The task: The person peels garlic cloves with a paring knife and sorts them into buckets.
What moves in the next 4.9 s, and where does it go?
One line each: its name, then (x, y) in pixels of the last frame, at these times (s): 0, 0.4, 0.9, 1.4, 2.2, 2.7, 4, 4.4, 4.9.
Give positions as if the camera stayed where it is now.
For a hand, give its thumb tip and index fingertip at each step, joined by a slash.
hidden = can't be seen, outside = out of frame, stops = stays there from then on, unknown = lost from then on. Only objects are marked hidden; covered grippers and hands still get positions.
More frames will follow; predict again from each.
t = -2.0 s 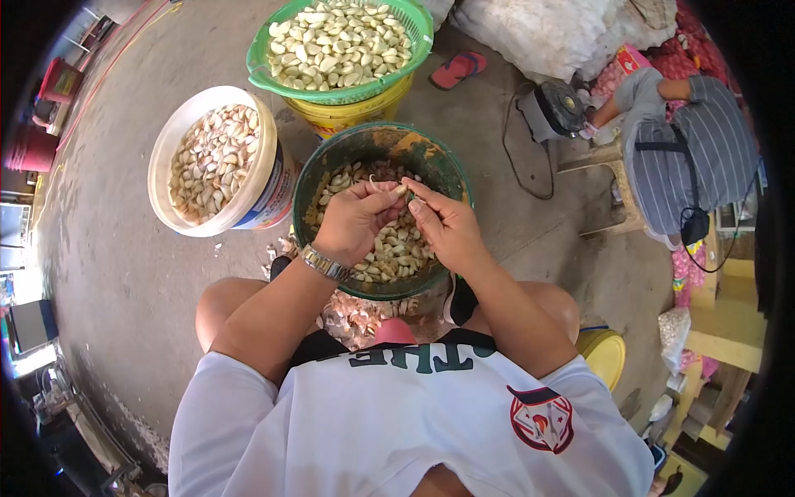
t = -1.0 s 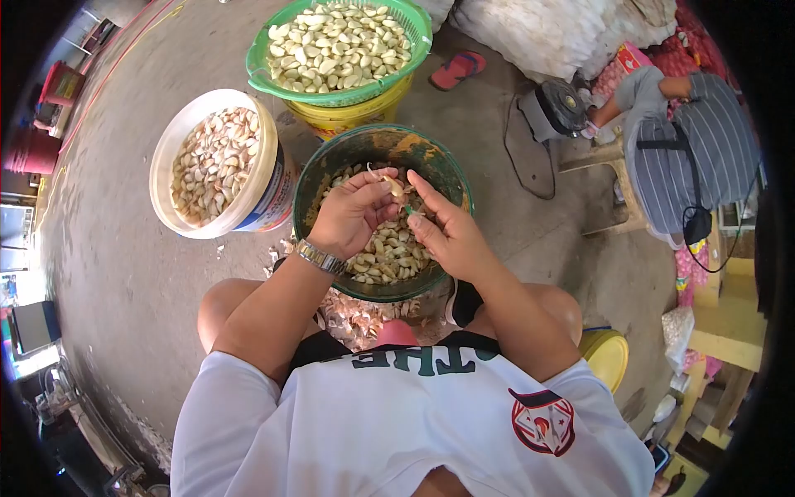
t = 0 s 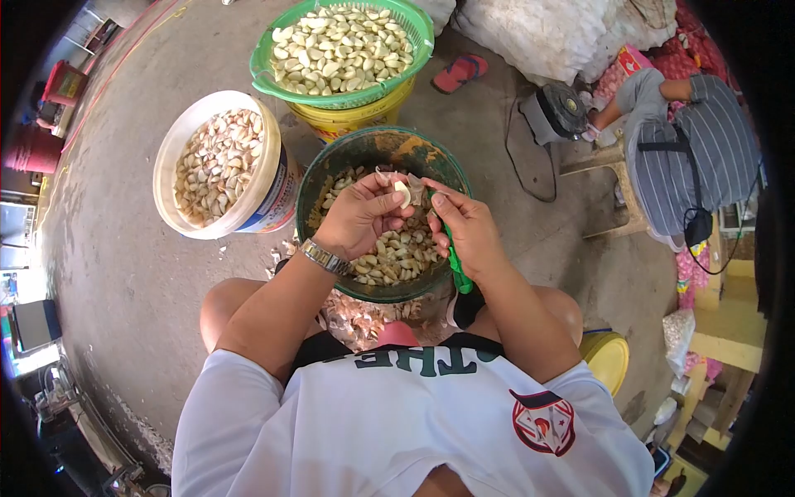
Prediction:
green-handled knife: (448, 241) (445, 250) (431, 228) (453, 270) (455, 228) (469, 230) (475, 247) (474, 237) (492, 243)
garlic clove: (402, 194) (402, 188) (398, 196) (406, 235) hidden hidden hidden hidden hidden
left hand: (397, 194)/(403, 180) (398, 191)/(404, 183) (393, 188)/(409, 181) (415, 239)/(425, 225) (385, 182)/(393, 177) (377, 249)/(385, 239) (402, 224)/(400, 223) (414, 199)/(415, 189) (410, 220)/(410, 214)
right hand: (435, 198)/(424, 183) (420, 209)/(410, 189) (413, 212)/(413, 180) (423, 216)/(412, 198) (447, 227)/(444, 206) (457, 229)/(456, 206) (458, 202)/(448, 191) (451, 208)/(454, 193) (472, 220)/(470, 202)

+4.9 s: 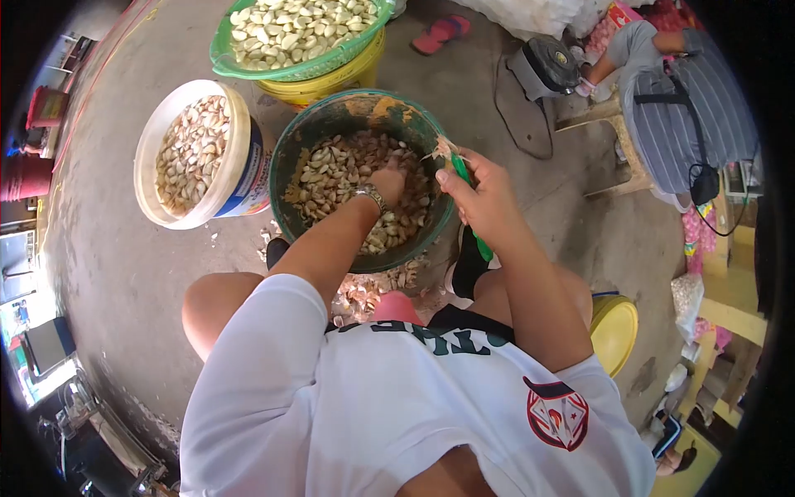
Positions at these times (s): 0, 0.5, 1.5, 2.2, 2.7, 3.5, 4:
green-handled knife: (468, 199) (487, 178) (491, 181) (495, 181) (477, 193) (475, 185) (478, 185)
left hand: (393, 184)/(393, 179) (393, 165)/(387, 162) (378, 171)/(372, 173) (402, 175)/(394, 171) (366, 313)/(368, 307) (377, 229)/(374, 221) (365, 208)/(357, 205)
right hand: (442, 175)/(441, 156) (465, 161)/(463, 147) (469, 169)/(469, 151) (475, 160)/(473, 146) (452, 175)/(453, 156) stops

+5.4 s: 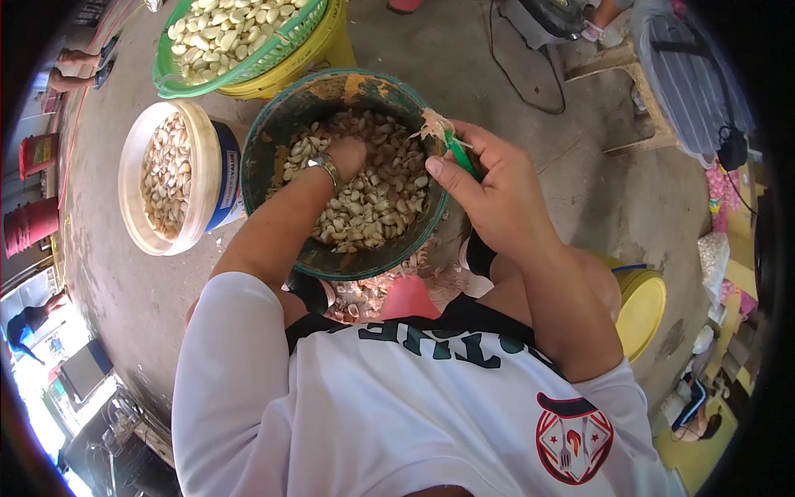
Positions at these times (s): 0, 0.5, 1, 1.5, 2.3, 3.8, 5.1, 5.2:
green-handled knife: (466, 165) (462, 168) (462, 170) (449, 180) (443, 172) (453, 172) (348, 250) (340, 259)
left hand: (358, 160)/(361, 152) (326, 153)/(333, 141) (386, 227)/(388, 220) (379, 312)/(391, 300) (349, 221)/(359, 209) (321, 182)/(313, 184) (263, 197)/(276, 177) (259, 198)/(270, 178)
right hand: (434, 163)/(433, 133) (432, 168)/(432, 140) (432, 170)/(433, 138) (417, 182)/(416, 147) (410, 174)/(413, 142) (422, 176)/(419, 140) (299, 209)/(292, 188) (282, 208)/(280, 196)

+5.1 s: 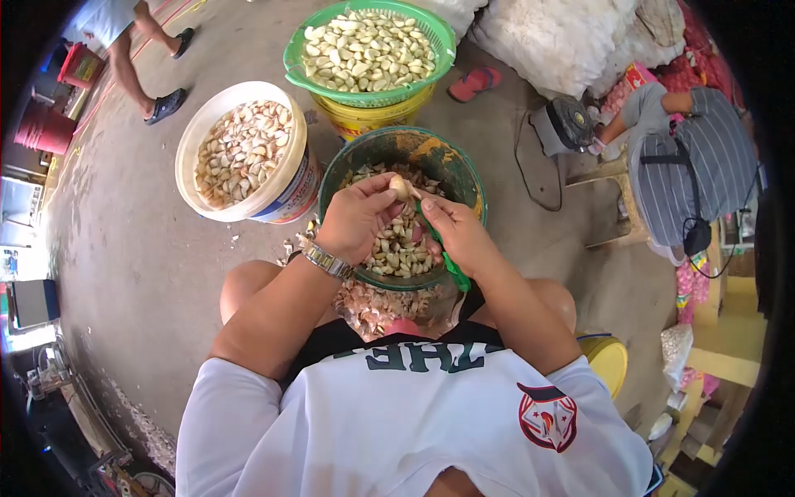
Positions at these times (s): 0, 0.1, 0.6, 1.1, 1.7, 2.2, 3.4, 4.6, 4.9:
green-handled knife: (440, 244) (438, 245) (434, 229) (445, 224) (446, 228) (450, 226) (453, 224) (475, 216) (471, 244)
garlic clove: (399, 188) (394, 186) (396, 178) (407, 176) (412, 178) (415, 179) (419, 183) (429, 188) (412, 157)
left hand: (391, 189)/(400, 181) (387, 189)/(395, 180) (400, 181)/(390, 174) (407, 177)/(407, 169) (406, 178)/(410, 170) (410, 178)/(413, 169) (414, 183)/(416, 176) (421, 185)/(432, 179) (408, 159)/(413, 152)
right hand: (424, 204)/(408, 193) (420, 196)/(402, 194) (415, 191)/(401, 179) (433, 181)/(417, 187) (432, 189)/(420, 177) (436, 185)/(431, 201) (434, 196)/(426, 178) (480, 170)/(469, 182) (449, 219)/(434, 226)

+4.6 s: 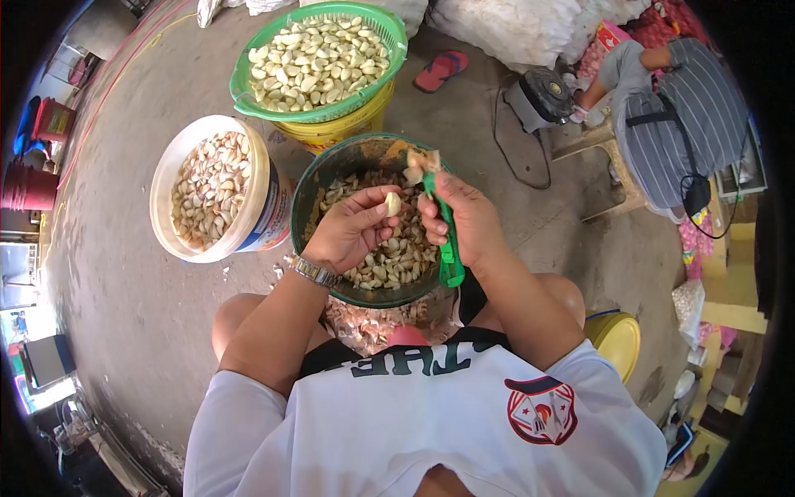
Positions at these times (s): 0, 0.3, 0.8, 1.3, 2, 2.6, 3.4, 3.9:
green-handled knife: (445, 229) (443, 262) (410, 328) (423, 303) (445, 259) (430, 244) stops
garlic clove: (393, 204) (367, 175) hidden hidden hidden hidden hidden hidden
left hand: (383, 203)/(395, 194) (362, 178)/(368, 168) (382, 218)/(382, 211) (378, 243)/(395, 230) (401, 222)/(397, 199) (394, 206)/(393, 198) (394, 211)/(391, 203) (383, 197)/(393, 186)
right hand: (442, 176)/(433, 192) (414, 239)/(400, 249) (412, 338)/(427, 327) (415, 338)/(431, 327) (419, 220)/(405, 213) (413, 207)/(395, 204) (416, 208)/(402, 217) (420, 202)/(403, 204)

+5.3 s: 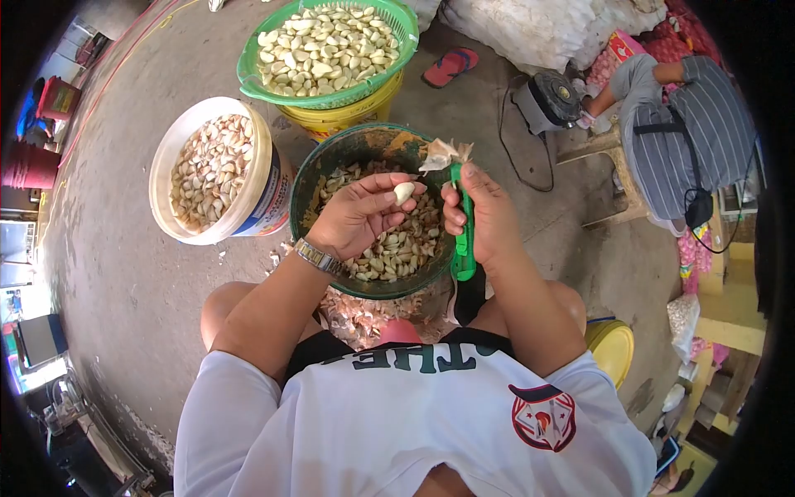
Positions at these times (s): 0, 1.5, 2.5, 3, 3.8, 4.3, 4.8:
green-handled knife: (463, 219) (414, 308) (432, 247) (431, 245) (439, 245) (439, 254) (437, 254)
left hand: (393, 189)/(406, 174) (386, 217)/(380, 214) (391, 205)/(384, 191) (393, 208)/(388, 190) (393, 206)/(383, 188) (398, 212)/(384, 196) (398, 206)/(394, 193)
right hand: (470, 165)/(458, 179) (415, 318)/(423, 310) (407, 210)/(392, 206) (411, 203)/(401, 216) (422, 201)/(412, 218) (412, 213)/(410, 232) (412, 209)/(411, 227)

